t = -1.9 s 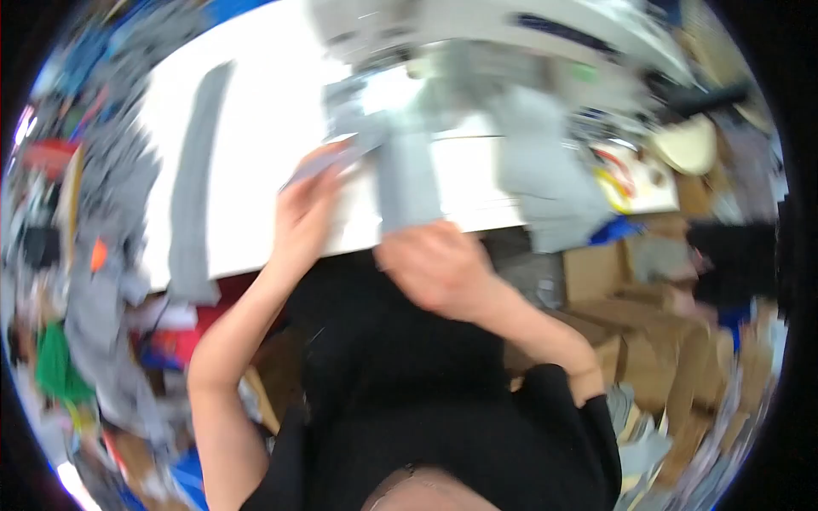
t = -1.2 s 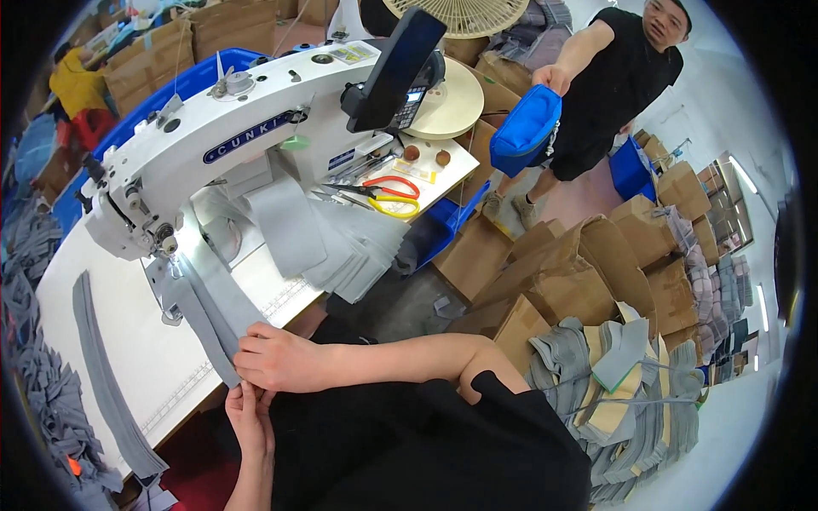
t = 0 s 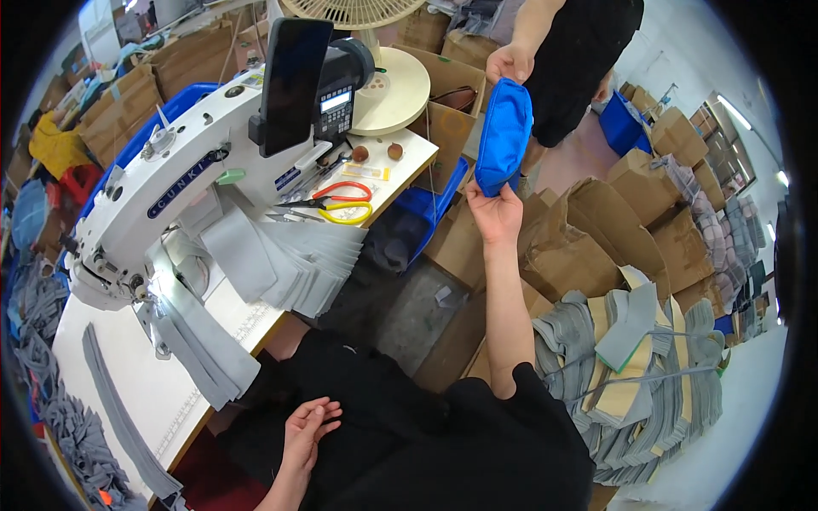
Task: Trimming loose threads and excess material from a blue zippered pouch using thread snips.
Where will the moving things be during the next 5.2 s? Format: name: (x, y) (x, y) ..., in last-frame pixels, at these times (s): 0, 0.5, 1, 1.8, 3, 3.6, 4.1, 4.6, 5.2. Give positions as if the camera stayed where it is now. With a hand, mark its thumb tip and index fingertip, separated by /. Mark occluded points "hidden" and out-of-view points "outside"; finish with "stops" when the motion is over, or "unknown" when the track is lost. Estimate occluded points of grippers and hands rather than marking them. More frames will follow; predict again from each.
blue zippered pouch: (504, 137) (515, 183) (484, 221) (464, 238) (464, 239) (461, 240) (456, 247) (456, 250) (444, 252)
left hand: (319, 406)/(328, 399) (371, 386)/(379, 375) (445, 277)/(431, 245) (457, 268)/(453, 245) (445, 273)/(441, 259) (454, 234)/(442, 222) (453, 246)/(450, 235) (447, 251)/(452, 237) (425, 255)/(430, 243)
right hand: (505, 177)/(498, 165) (512, 221)/(507, 197) (488, 253)/(478, 225) (471, 272)/(460, 245) (476, 263)/(456, 258) (458, 274)/(456, 249) (454, 284)/(451, 259) stops

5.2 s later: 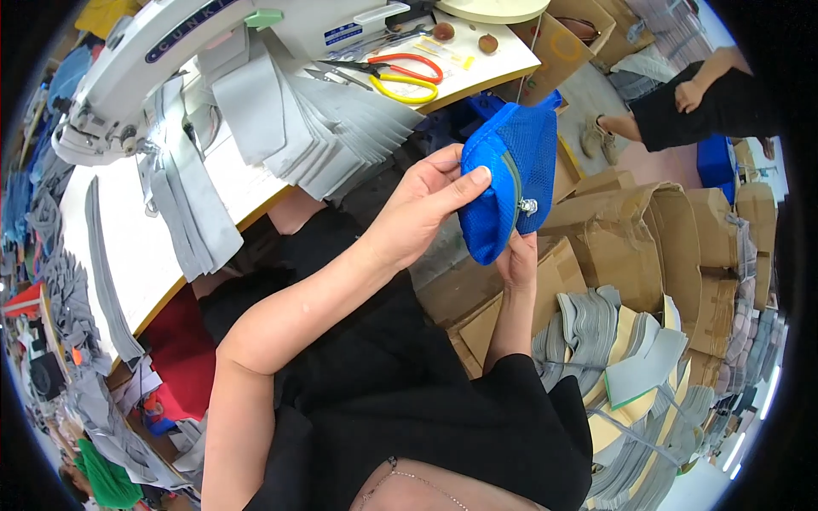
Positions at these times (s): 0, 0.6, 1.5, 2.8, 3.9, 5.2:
blue zippered pouch: (507, 179) (505, 219) (473, 219) (467, 272) (467, 288) (425, 272)
left hand: (484, 171)/(495, 160) (398, 188)/(431, 186) (383, 216)/(416, 230) (459, 280)/(452, 254) (445, 255)/(444, 248) (444, 266)/(451, 244)
right hand: (507, 221)/(511, 191) (596, 244)/(572, 204) (566, 225)/(541, 200) (498, 252)/(477, 241) (469, 263)/(469, 252) (463, 252)/(477, 236)

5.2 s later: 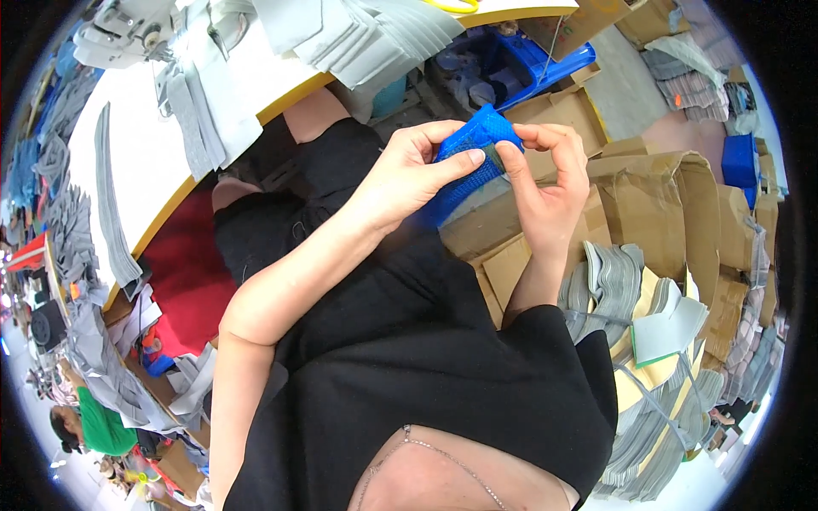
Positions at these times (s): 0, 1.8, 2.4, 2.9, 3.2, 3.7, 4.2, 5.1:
blue zippered pouch: (463, 166) (416, 175) (387, 200) (384, 204) (322, 211) (117, 278) (142, 305) (171, 300)
left hand: (485, 157)/(491, 141) (313, 164)/(334, 158) (305, 201)/(319, 194) (314, 224)/(333, 195) (264, 252)/(261, 236) (109, 325)/(105, 315) (120, 360)/(130, 318) (153, 291)/(158, 273)
right hand: (505, 149)/(521, 132) (490, 169)/(480, 139) (460, 205)/(442, 165) (448, 194)/(428, 158) (400, 175)/(383, 134) (312, 160)/(297, 135) (142, 249)/(137, 229) (158, 249)/(147, 237)

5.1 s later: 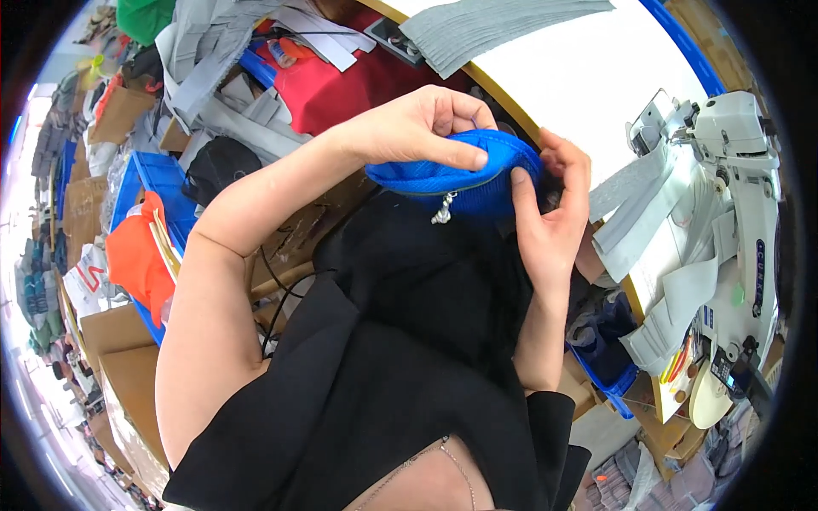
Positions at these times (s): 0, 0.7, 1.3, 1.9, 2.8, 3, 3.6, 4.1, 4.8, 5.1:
blue zippered pouch: (458, 176) (452, 186) (462, 204) (462, 218) (497, 228) (497, 215) (498, 225) (510, 232) (511, 228) (511, 236)
metal thread snips: hidden hidden hidden hidden hidden hidden hidden hidden (701, 370) (683, 374)
left hand: (488, 167)/(495, 156) (495, 200)/(498, 189) (509, 226)/(503, 216) (501, 243)/(495, 230) (497, 215)/(494, 211) (477, 195)/(475, 193) (487, 216)/(488, 214) (506, 190)/(523, 195) (467, 161)/(501, 166) (487, 172)/(512, 178)
right hand: (528, 161)/(543, 143) (532, 190)/(534, 175) (537, 211)/(541, 202) (527, 225)/(527, 222) (571, 214)/(571, 199) (669, 237)/(667, 224) (678, 323)/(682, 326) (687, 331)/(691, 326) (691, 379)/(693, 369) (679, 380)/(686, 363)

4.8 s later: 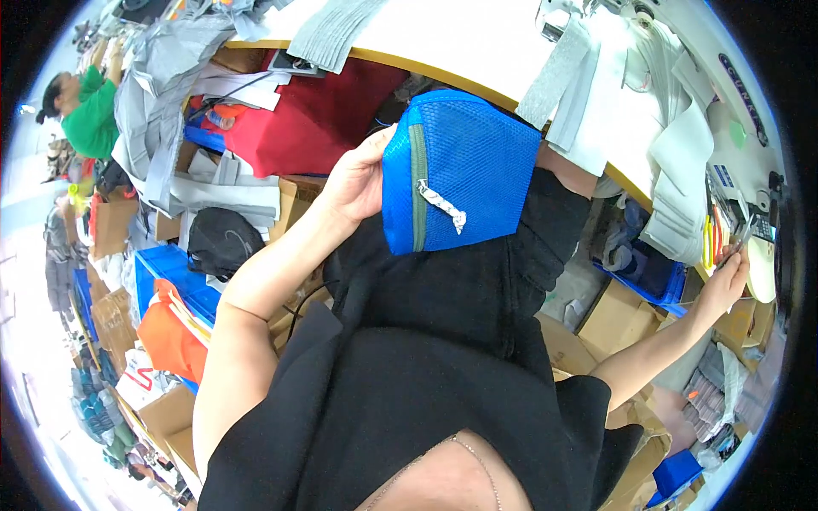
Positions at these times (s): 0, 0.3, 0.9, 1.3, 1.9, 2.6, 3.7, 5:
blue zippered pouch: (456, 172) (457, 179) (440, 197) (444, 187) (450, 183) (447, 195) (444, 184) (445, 196)
metal thread snips: (741, 239) (722, 248) (503, 190) stops
left hand: (381, 132)/(419, 121) (401, 132)/(433, 126) (466, 203)/(469, 187) (472, 205)/(475, 186) (475, 204)/(477, 188) (475, 202)/(480, 189) (469, 205)/(474, 190) (469, 198)/(475, 190)
right hand: (735, 253)/(733, 242) (720, 256)/(720, 235) (508, 205)/(517, 168) (506, 207)/(517, 167) (512, 209)/(520, 168) (507, 204)/(517, 168) (506, 206)/(516, 175) (504, 200)/(515, 170)

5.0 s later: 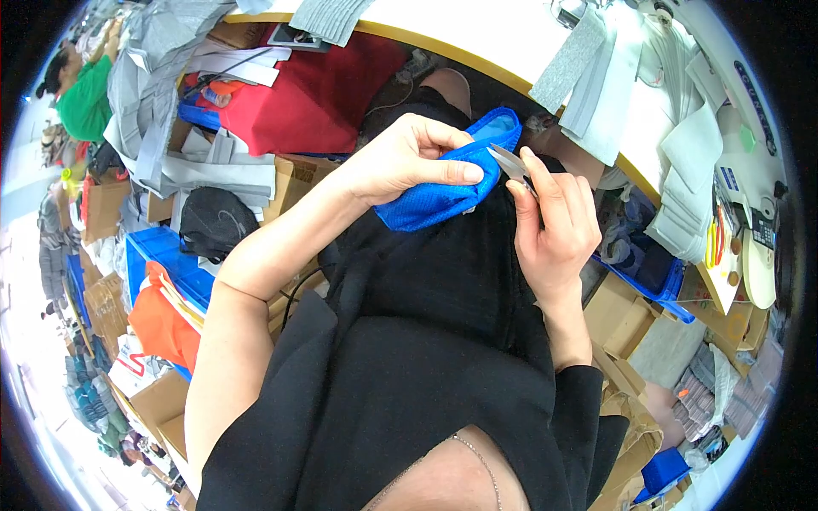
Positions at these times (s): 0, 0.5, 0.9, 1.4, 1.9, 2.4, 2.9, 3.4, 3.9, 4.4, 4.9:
blue zippered pouch: (452, 175) (462, 141) (459, 183) (456, 183) (465, 159) (451, 198) (483, 149) (501, 145) (474, 131) (461, 123) (458, 119)
metal thread snips: (514, 167) (515, 182) (524, 181) (530, 191) (496, 183) (531, 177) (546, 202) (505, 254) (542, 191) (523, 186) (523, 185)
left hand: (478, 178)/(484, 170) (483, 194)/(485, 178) (486, 197)/(492, 186) (485, 176)/(495, 168) (482, 185)/(500, 177) (490, 177)/(498, 174) (488, 191)/(492, 169) (478, 184)/(485, 176) (476, 171)/(479, 167) (469, 165)/(469, 163) (467, 168)/(468, 165)
right hand: (514, 182)/(528, 151) (515, 193)/(526, 169) (518, 191)/(527, 174) (499, 189)/(527, 162) (501, 183)/(516, 164) (514, 183)/(525, 178) (508, 187)/(521, 181) (515, 207)/(526, 195) (503, 208)/(547, 163) (524, 199)/(542, 167) (525, 198)/(541, 165)

